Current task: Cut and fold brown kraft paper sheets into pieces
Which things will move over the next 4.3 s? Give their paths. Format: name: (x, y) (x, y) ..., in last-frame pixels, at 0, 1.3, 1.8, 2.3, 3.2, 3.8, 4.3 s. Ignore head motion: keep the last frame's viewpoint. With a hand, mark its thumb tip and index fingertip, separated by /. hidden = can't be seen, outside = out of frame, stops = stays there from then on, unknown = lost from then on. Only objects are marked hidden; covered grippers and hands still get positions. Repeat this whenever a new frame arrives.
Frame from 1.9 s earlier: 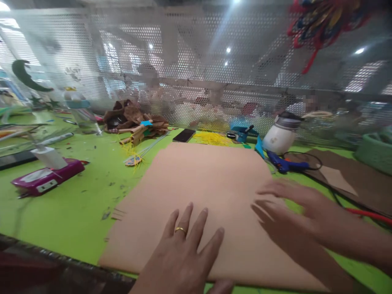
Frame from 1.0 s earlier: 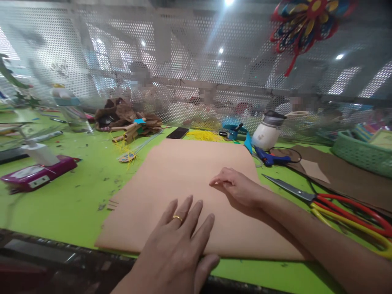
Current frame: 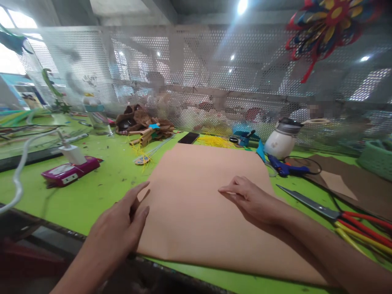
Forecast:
right hand: (229, 195)/(218, 193) (227, 200)/(221, 201) (226, 199)/(222, 203) (226, 201)/(224, 204) (240, 240)/(226, 219) (285, 258)/(266, 230) (345, 268)/(315, 245)

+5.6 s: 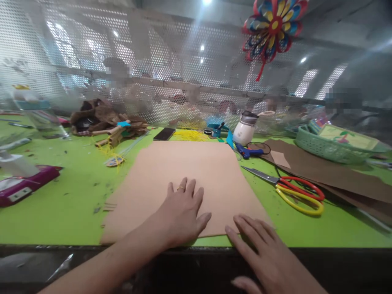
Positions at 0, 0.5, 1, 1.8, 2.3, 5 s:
large tan kraft paper sheet: (191, 176) (191, 176) (191, 176) (187, 177) (183, 180) (183, 180)
left hand: (208, 214)/(203, 193) (212, 217)/(205, 197) (209, 252)/(209, 245) (199, 238)/(201, 237) (222, 277)/(207, 229) unknown
right hand: (235, 275)/(230, 231) (230, 272)/(221, 237) (237, 247)/(224, 234) (228, 232)/(223, 230) (232, 249)/(210, 228) (248, 239)/(224, 224)

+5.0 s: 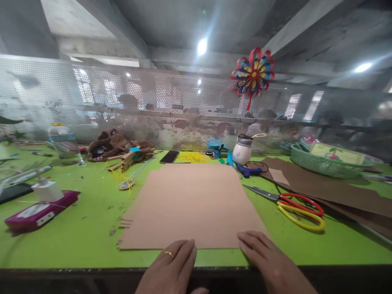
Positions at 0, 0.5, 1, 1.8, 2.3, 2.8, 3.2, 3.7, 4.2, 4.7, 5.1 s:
large tan kraft paper sheet: (193, 200) (193, 200) (193, 200) (193, 200) (193, 200) (193, 200) (193, 200) (193, 200) (202, 205) (208, 205) (204, 205)
scissors with red and yellow handles: (281, 199) (281, 199) (282, 198) (288, 197) (280, 206) (283, 211) stops
red and black utility knife: hidden hidden hidden hidden (277, 196) (286, 192) (276, 201) (295, 224) (335, 260) (338, 286) outside
right hand: (259, 260)/(234, 244) (299, 260)/(268, 239) (293, 202)/(282, 197) (297, 202)/(285, 186) (288, 199)/(288, 203) (286, 199)/(292, 202) (274, 202)/(270, 203) (290, 228)/(278, 224) (331, 269)/(305, 249) outside/(304, 262) outside/(311, 272)

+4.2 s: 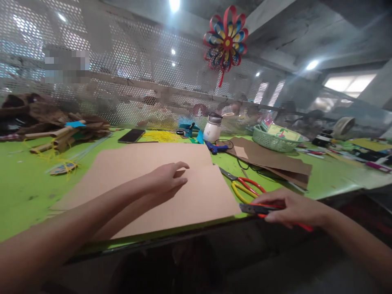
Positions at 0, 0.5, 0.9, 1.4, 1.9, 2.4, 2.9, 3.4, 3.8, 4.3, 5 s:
red and black utility knife: (266, 212) (265, 229) (268, 235) (269, 235) (264, 241) (256, 245) (245, 246) (230, 247) (222, 249) (207, 253) (187, 259)
left hand: (185, 179)/(187, 169) (194, 192)/(195, 195) (200, 215)/(206, 195) (199, 214)/(207, 195) (199, 213)/(206, 195) (200, 213)/(206, 195) (200, 214)/(206, 196) (195, 206)/(207, 198) stops
right hand: (263, 219)/(249, 208) (263, 238)/(247, 217) (268, 243)/(250, 224) (269, 246)/(250, 225) (263, 251)/(246, 229) (255, 259)/(240, 237) (243, 259)/(229, 239) (228, 260)/(215, 243) (219, 262)/(211, 259) (203, 268)/(195, 259) (184, 275)/(173, 264)

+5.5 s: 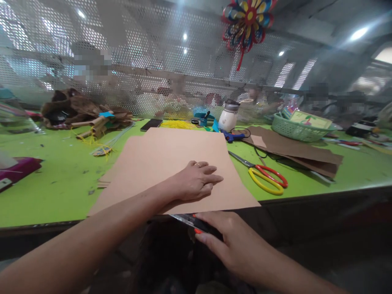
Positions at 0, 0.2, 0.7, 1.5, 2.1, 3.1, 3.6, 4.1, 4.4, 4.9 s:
red and black utility knife: (202, 225) (209, 217) (235, 218) (217, 221) (188, 232) (163, 237) (157, 238) (232, 166) (254, 145) hidden
left hand: (212, 186)/(222, 180) (215, 182)/(224, 178) (222, 179)/(220, 179) (188, 181)/(192, 179) (188, 183)/(192, 180) (187, 184)/(190, 183) (187, 184)/(191, 182) (186, 183)/(192, 178) (185, 187)/(190, 173) (180, 165)/(184, 160)
right hand: (198, 235)/(188, 222) (207, 227)/(198, 221) (232, 228)/(221, 217) (215, 231)/(206, 222) (185, 242)/(173, 229) (160, 248)/(147, 243) (151, 249)/(144, 241) unknown

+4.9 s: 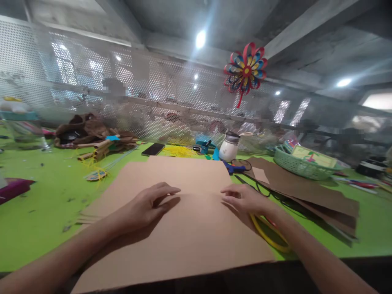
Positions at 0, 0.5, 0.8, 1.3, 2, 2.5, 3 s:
smaller tan kraft paper piece: hidden hidden (185, 202) (240, 170) (235, 169) (235, 171) (244, 187)
left hand: (175, 202)/(181, 195) (172, 202)/(175, 201) (154, 177)/(153, 179) (159, 192)/(157, 191) (156, 194)/(156, 192) (153, 191)/(152, 190) (153, 191)/(153, 190)
right hand: (225, 197)/(222, 193) (225, 201)/(229, 204) (232, 190)/(236, 193) (262, 171)/(263, 172) (262, 171)/(262, 170) (260, 170)/(260, 170) (267, 173)/(265, 177)

